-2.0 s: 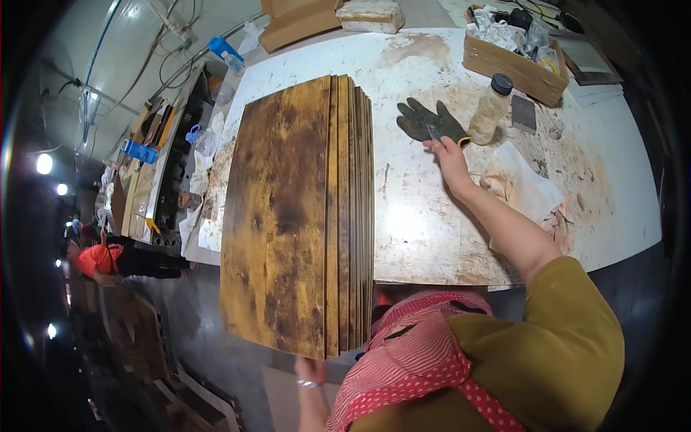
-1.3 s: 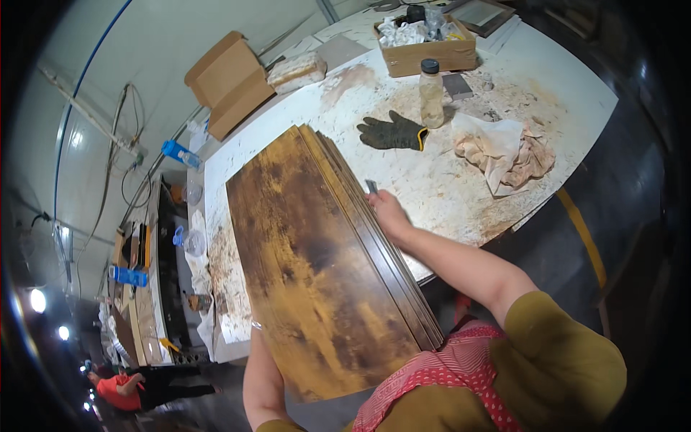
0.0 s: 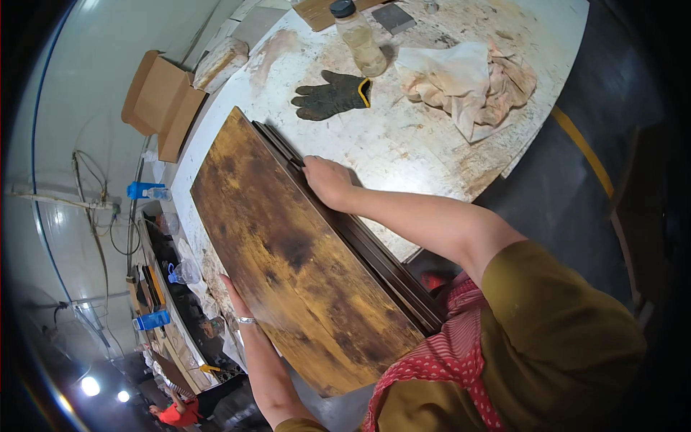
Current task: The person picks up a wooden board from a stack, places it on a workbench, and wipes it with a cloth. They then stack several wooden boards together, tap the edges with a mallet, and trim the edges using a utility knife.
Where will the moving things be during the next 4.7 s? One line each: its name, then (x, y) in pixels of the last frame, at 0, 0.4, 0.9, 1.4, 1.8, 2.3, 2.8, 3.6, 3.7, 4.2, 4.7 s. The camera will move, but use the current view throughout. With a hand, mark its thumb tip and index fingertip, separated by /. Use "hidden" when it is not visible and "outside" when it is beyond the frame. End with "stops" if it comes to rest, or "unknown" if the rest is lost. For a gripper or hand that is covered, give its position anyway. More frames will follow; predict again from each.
small flat metal blade: (298, 164) (332, 153) (361, 156) stops
stack of rustic brown wooden boards: (297, 257) (293, 259) (306, 272) (309, 274) (330, 307) (331, 307) (321, 292) (334, 311) (335, 309) (333, 297) (333, 297)
left hand: (219, 274)/(237, 263) (223, 276)/(238, 271) (221, 269)/(235, 262) (229, 273)/(250, 261) (313, 378)/(288, 353) (336, 372)/(308, 358) (347, 355)/(333, 347) (331, 374)/(296, 367) (330, 374)/(297, 368) (291, 369)/(308, 352) (303, 363)/(315, 351)
right hand: (305, 167)/(312, 169) (340, 150)/(339, 144) (380, 288)/(365, 252) (372, 288)/(362, 246) (421, 343)/(415, 289) (421, 340)/(423, 294) (421, 322)/(423, 291) (416, 343)/(414, 315) (417, 340)/(414, 318) (456, 269)/(444, 252) (412, 270)/(390, 272)

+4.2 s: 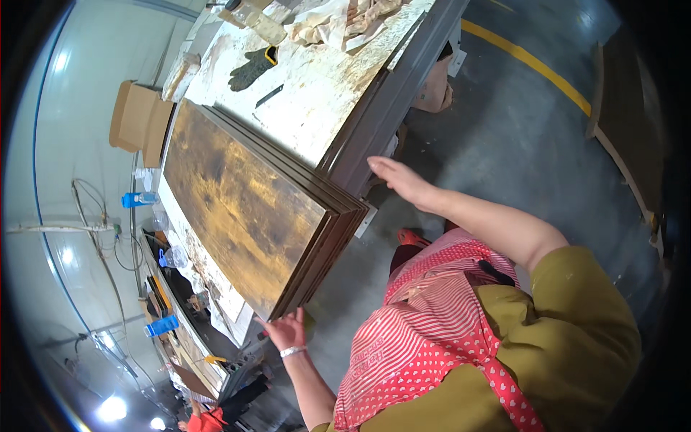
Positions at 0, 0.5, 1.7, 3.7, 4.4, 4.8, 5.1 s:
left hand: (257, 319)/(274, 301) (271, 314)/(284, 302) (340, 272)/(342, 277) (651, 202)/(648, 198) (664, 214)/(663, 211) unknown
right hand: (370, 163)/(365, 160) (325, 174)/(320, 193) (402, 215)/(396, 195) (626, 284)/(622, 285) (650, 306)/(648, 305) unknown

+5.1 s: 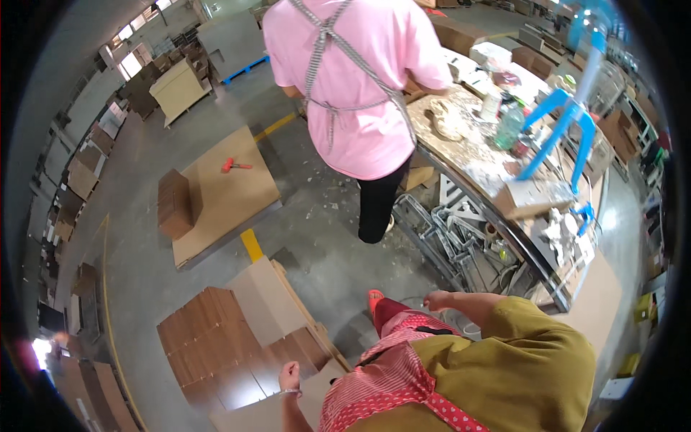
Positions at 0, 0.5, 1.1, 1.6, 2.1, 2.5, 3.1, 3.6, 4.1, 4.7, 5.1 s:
red rubber mallet: (233, 165) (233, 165) (233, 165) (233, 165) (233, 165) (237, 167) (235, 170) (197, 199) (205, 213) (230, 334) (312, 415)
left hand: (296, 368)/(295, 367) (300, 370)/(303, 370) (227, 273)/(232, 275) (225, 256)/(228, 257) (246, 210)/(248, 211) (258, 222)/(258, 224) (301, 235)/(306, 236) (275, 251)/(280, 249) (275, 236)/(278, 239) (388, 292)/(393, 295) (467, 313)/(469, 312)
right hand: (428, 310)/(422, 308) (318, 237)/(317, 239) (290, 194)/(293, 195) (255, 172)/(256, 176) (255, 171)/(255, 169) (255, 176)/(257, 173) (246, 170)/(246, 168) (210, 175)/(210, 176) (209, 202)/(206, 201) (227, 310)/(223, 307) (312, 402)/(308, 399)

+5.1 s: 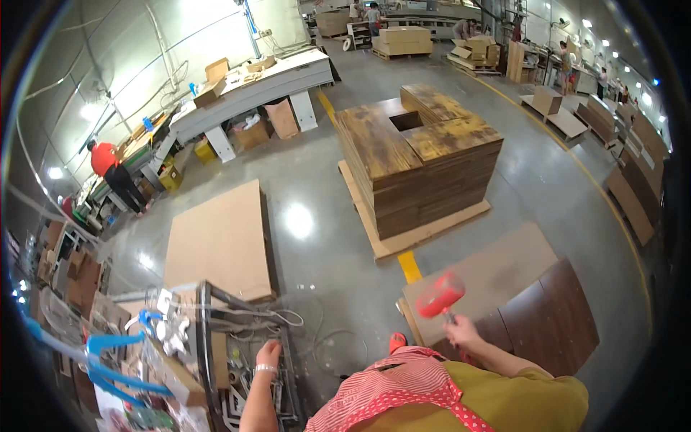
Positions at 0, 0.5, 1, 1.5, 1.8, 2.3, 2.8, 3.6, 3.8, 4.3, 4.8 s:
red rubber mallet: (447, 311) (354, 240) (323, 166) (287, 121) (275, 110) (255, 87) (232, 88) (215, 90) stops
left hand: (281, 350)/(280, 348) (281, 354)/(281, 356) (251, 201)/(251, 206) (235, 230)/(237, 235) (232, 164)/(233, 170) (216, 140)/(219, 142) (184, 117)/(186, 122) (192, 103)/(196, 106) (192, 103)/(196, 105) (191, 104)/(195, 106) (193, 111)/(198, 113)
right hand: (444, 326)/(447, 328) (366, 261)/(371, 264) (328, 181)/(335, 186) (293, 132)/(298, 134) (280, 118)/(283, 120) (260, 93)/(261, 93) (235, 93)/(236, 94) (216, 98)/(219, 99) stops

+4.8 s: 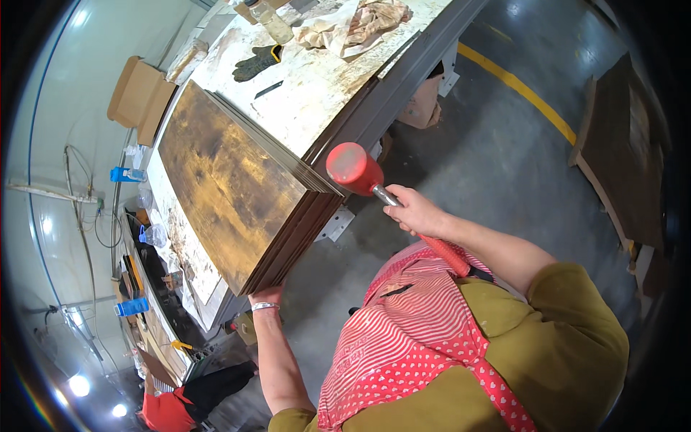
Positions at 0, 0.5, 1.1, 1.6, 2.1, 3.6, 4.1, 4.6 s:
red rubber mallet: (380, 191) (375, 193) (409, 229) (372, 247) (367, 248) (355, 244) (387, 188) (378, 178)
left hand: (243, 269)/(257, 255) (246, 267)/(262, 253) (253, 262)/(264, 249) (255, 259)/(270, 254) (275, 272)/(274, 263) (274, 283)/(259, 265) (278, 282)/(263, 262) (281, 278)/(263, 258)
right hand: (385, 211)/(385, 205) (381, 211)/(381, 202) (409, 249)/(411, 242) (376, 264)/(385, 256) (373, 267)/(381, 258) (372, 265)/(372, 253) (385, 202)/(391, 206) (376, 192)/(379, 193)

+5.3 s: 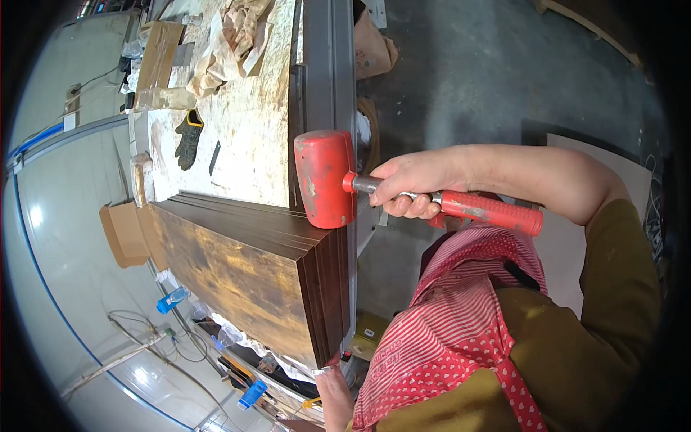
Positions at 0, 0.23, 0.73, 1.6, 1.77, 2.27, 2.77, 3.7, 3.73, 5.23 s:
red rubber mallet: (365, 185) (355, 179) (349, 194) (351, 158) (362, 153) (378, 144) (358, 157) (256, 148) (245, 153) (168, 182)
left hand: (288, 339)/(298, 320) (283, 339)/(295, 318) (283, 340)/(294, 320) (260, 354)/(218, 338) (312, 283)/(256, 254) (313, 261)/(303, 245) (304, 317)/(242, 296) (337, 269)/(274, 248) (337, 271)/(276, 251) (354, 291)/(329, 272)
right hand: (376, 202)/(384, 198) (368, 201)/(376, 197) (364, 217)/(374, 211) (364, 186)/(374, 181) (375, 179)/(380, 171) (397, 167)/(397, 161) (373, 189)/(381, 178) (275, 167)/(273, 161) (261, 167)/(260, 161) (175, 184)/(173, 186)

